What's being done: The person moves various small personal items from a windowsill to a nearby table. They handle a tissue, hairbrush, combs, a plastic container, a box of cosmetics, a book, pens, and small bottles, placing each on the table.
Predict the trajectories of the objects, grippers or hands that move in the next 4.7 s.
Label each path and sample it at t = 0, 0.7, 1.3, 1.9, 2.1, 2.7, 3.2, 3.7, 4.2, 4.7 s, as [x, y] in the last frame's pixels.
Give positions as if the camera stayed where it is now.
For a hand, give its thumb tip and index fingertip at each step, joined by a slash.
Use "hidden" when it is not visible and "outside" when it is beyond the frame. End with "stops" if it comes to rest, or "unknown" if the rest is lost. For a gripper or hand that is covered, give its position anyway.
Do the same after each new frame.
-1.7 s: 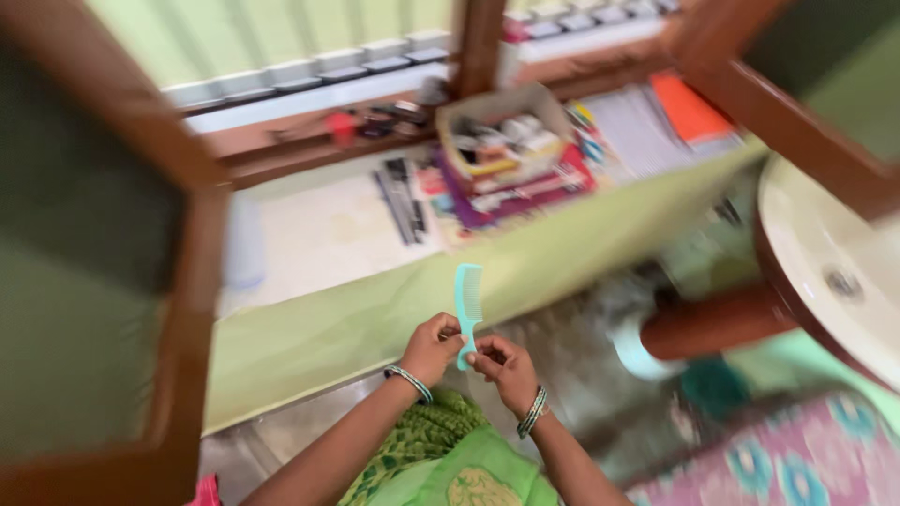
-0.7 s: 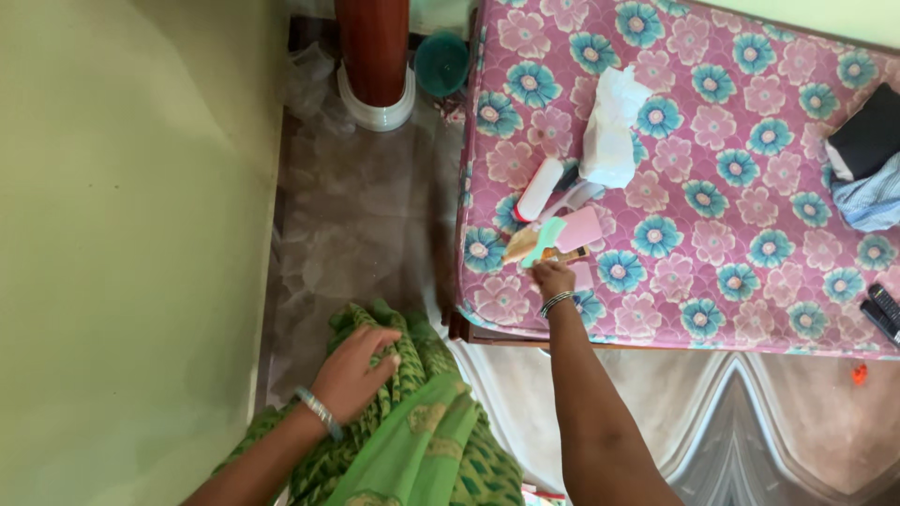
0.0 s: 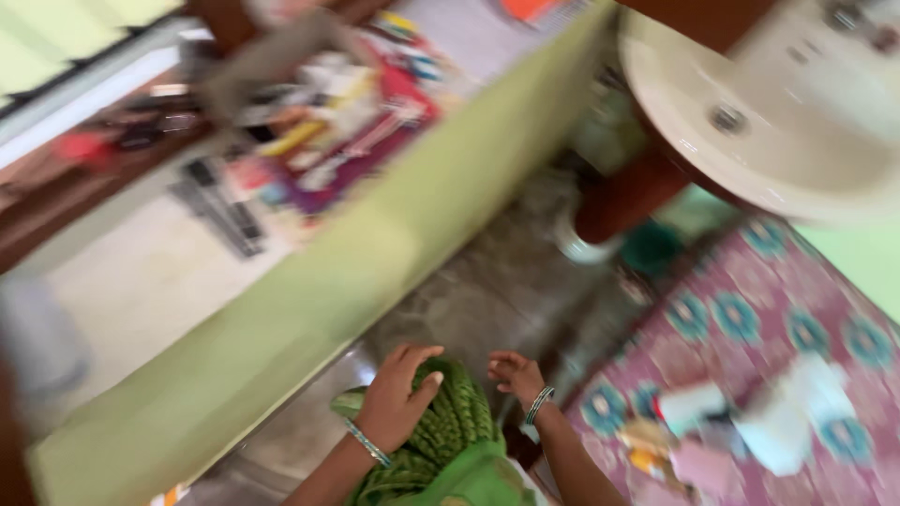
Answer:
pale lavender plastic case: [42, 337] [42, 337] [42, 337] [70, 333] [112, 377] [252, 372] [453, 361] [514, 362] [506, 349] [591, 448]
left hand: [438, 376]/[436, 350] [80, 408]/outside [83, 341]/outside [73, 388]/outside [69, 463]/[47, 432] [180, 445]/[186, 397] [398, 385]/[423, 347] [479, 374]/[505, 341] [482, 350]/[496, 318] [564, 375]/[565, 341]
right hand: [495, 363]/[491, 356] [180, 415]/[171, 406] [213, 381]/[208, 373] [234, 371]/[226, 364] [204, 376]/[198, 361] [278, 358]/[263, 340] [569, 304]/[574, 313] [547, 331]/[537, 330] [543, 368]/[562, 298] [591, 454]/[605, 445]

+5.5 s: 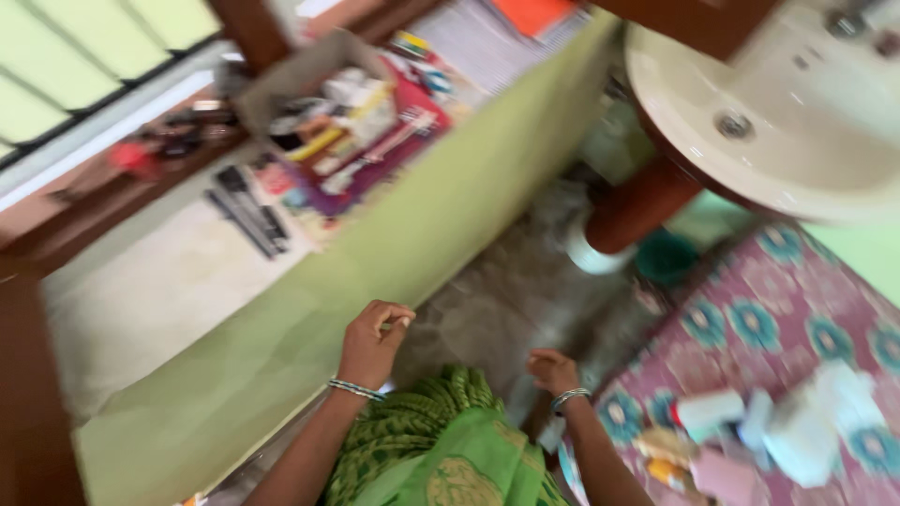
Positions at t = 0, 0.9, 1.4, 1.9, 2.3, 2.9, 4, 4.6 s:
open cardboard box of small bottles: [321, 101] [321, 101] [305, 78] [421, 168] [545, 268] [654, 371] [725, 382] [709, 380]
left hand: [405, 320]/[409, 317] [219, 193]/[218, 178] [188, 85]/[193, 78] [292, 130]/[323, 119] [465, 253]/[489, 235] [615, 366]/[608, 331] [548, 275]/[537, 267] [490, 268]/[486, 244]
right hand: [534, 358]/[530, 353] [297, 132]/[272, 109] [302, 111]/[272, 97] [399, 212]/[374, 189] [550, 313]/[541, 290] [642, 430]/[660, 415] [736, 403]/[731, 399] [570, 331]/[571, 317]

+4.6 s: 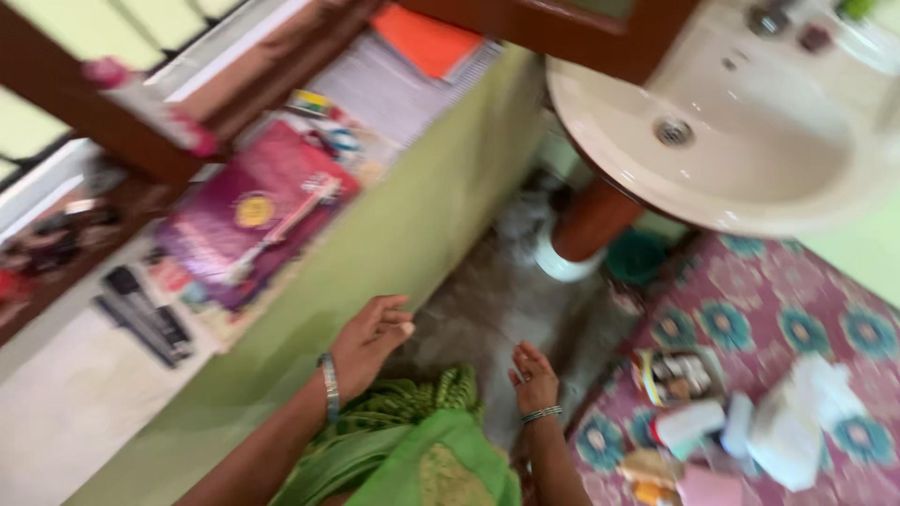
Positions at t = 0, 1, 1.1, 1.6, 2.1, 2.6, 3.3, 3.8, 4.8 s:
red and white toothbrush: [285, 228] [336, 223] [386, 216] [563, 408] [717, 457] stops
white bottle with pink cap: [149, 107] [149, 107] [149, 107] [149, 107] [149, 107] [149, 107] [162, 107] [337, 205] outside
left hand: [406, 330]/[405, 302] [220, 271]/[214, 241] [284, 276]/[282, 241] [488, 371]/[497, 336] [468, 385]/[475, 354] [303, 327]/[288, 284] [163, 272]/[133, 235] [266, 267]/[247, 213] [476, 438]/[496, 388]
right hand: [526, 357]/[525, 342] [328, 229]/[325, 212] [363, 252]/[368, 237] [553, 422]/[546, 422] [680, 477]/[689, 473] [425, 336]/[422, 330] [123, 112]/[67, 30] [317, 227]/[347, 194] [641, 503]/[665, 501]

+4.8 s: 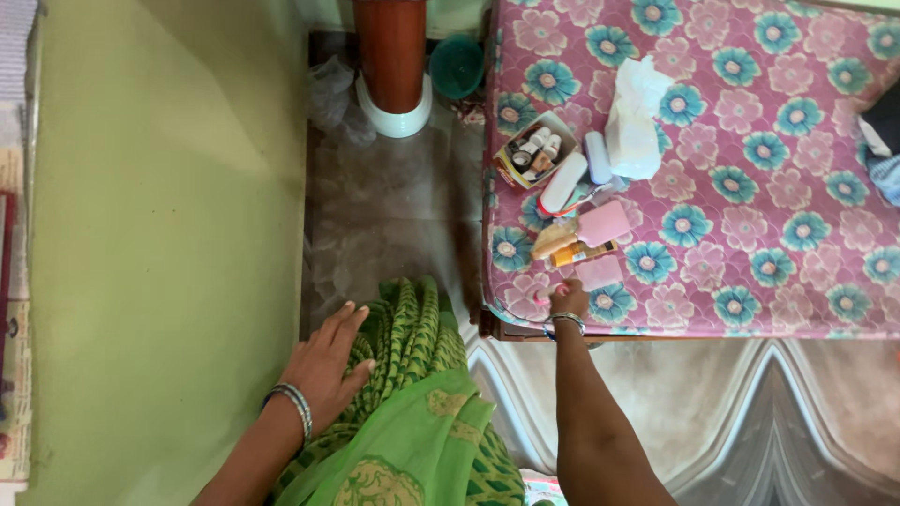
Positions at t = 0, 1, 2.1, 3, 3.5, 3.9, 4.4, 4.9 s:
white bottle with pink cap: [555, 294] hidden hidden hidden [577, 281] stops
maroon and purple diary: outside outside outside [272, 252] [435, 262] [583, 265] [594, 226] [606, 216]
left hand: [369, 364]/[361, 306] outside outside [130, 384]/[158, 348] [380, 291]/[379, 280] [393, 291]/[393, 278] [301, 329]/[309, 313] [190, 396]/[175, 364]
right hand: [551, 291]/[566, 277] [130, 347]/[115, 330] outside [261, 190]/[244, 195] [462, 303]/[461, 300] [589, 279]/[598, 277] [590, 236]/[584, 240] [357, 282]/[353, 271]

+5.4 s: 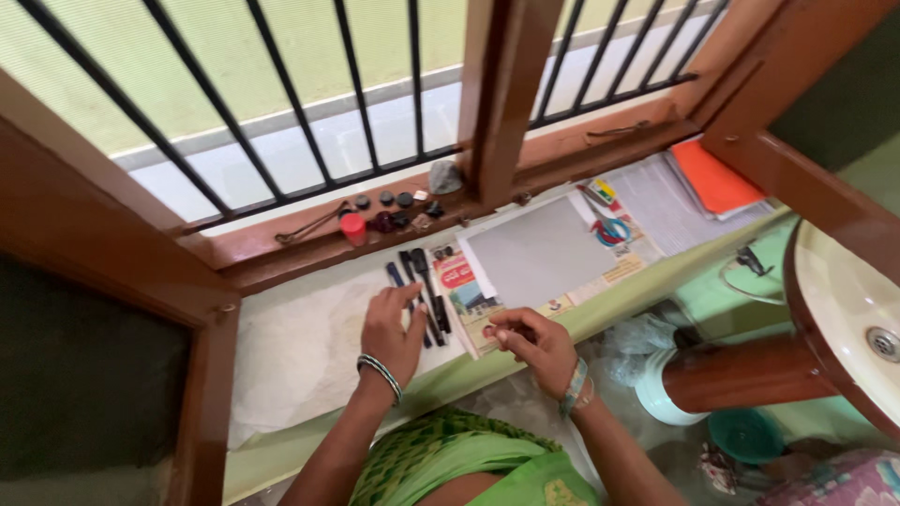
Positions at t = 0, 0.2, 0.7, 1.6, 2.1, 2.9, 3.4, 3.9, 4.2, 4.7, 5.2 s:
black and white pen: [439, 298] [439, 298] [421, 293] [653, 389] outside outside outside outside outside outside outside
left hand: [420, 309]/[419, 289] [396, 301]/[395, 286] [405, 306]/[399, 281] [600, 423]/[594, 420] outside outside outside outside outside outside/[631, 503] [622, 451]/[618, 427]
right hand: [504, 334]/[496, 320] [454, 322]/[452, 304] [425, 307]/[442, 302] [615, 410]/[611, 395] outside outside outside outside outside outside [610, 436]/[606, 422]

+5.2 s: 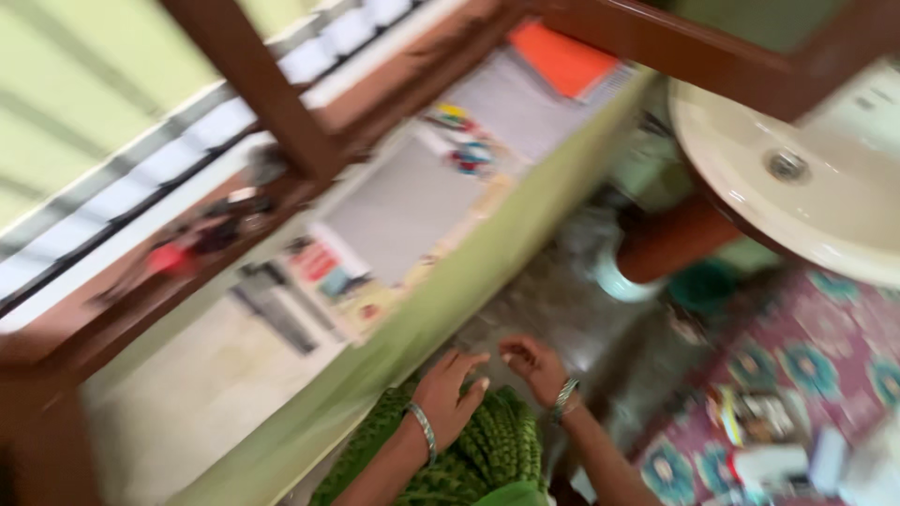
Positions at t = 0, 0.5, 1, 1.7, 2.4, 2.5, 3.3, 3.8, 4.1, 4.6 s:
black brush with wide head: hidden [251, 286] [356, 278] [691, 494] hidden hidden hidden hidden hidden [720, 493]
slim black pen: hidden [249, 288] [249, 288] hidden hidden hidden [236, 311] [316, 304] [524, 379] outside
left hand: [486, 379]/[486, 355] [256, 374]/[247, 348] [360, 328]/[365, 306] [609, 428]/[608, 411] [490, 386]/[491, 363] [456, 381]/[458, 353] [158, 264]/[167, 255] [231, 247]/[244, 235] [486, 410]/[495, 384] [571, 460]/[581, 437]
right hand: [506, 357]/[502, 345] [285, 324]/[292, 304] [380, 320]/[388, 314] [667, 501]/[661, 495] [559, 373]/[559, 361] [509, 347]/[505, 338] [237, 333]/[255, 322] [310, 368]/[326, 334] [508, 431]/[516, 423] outside

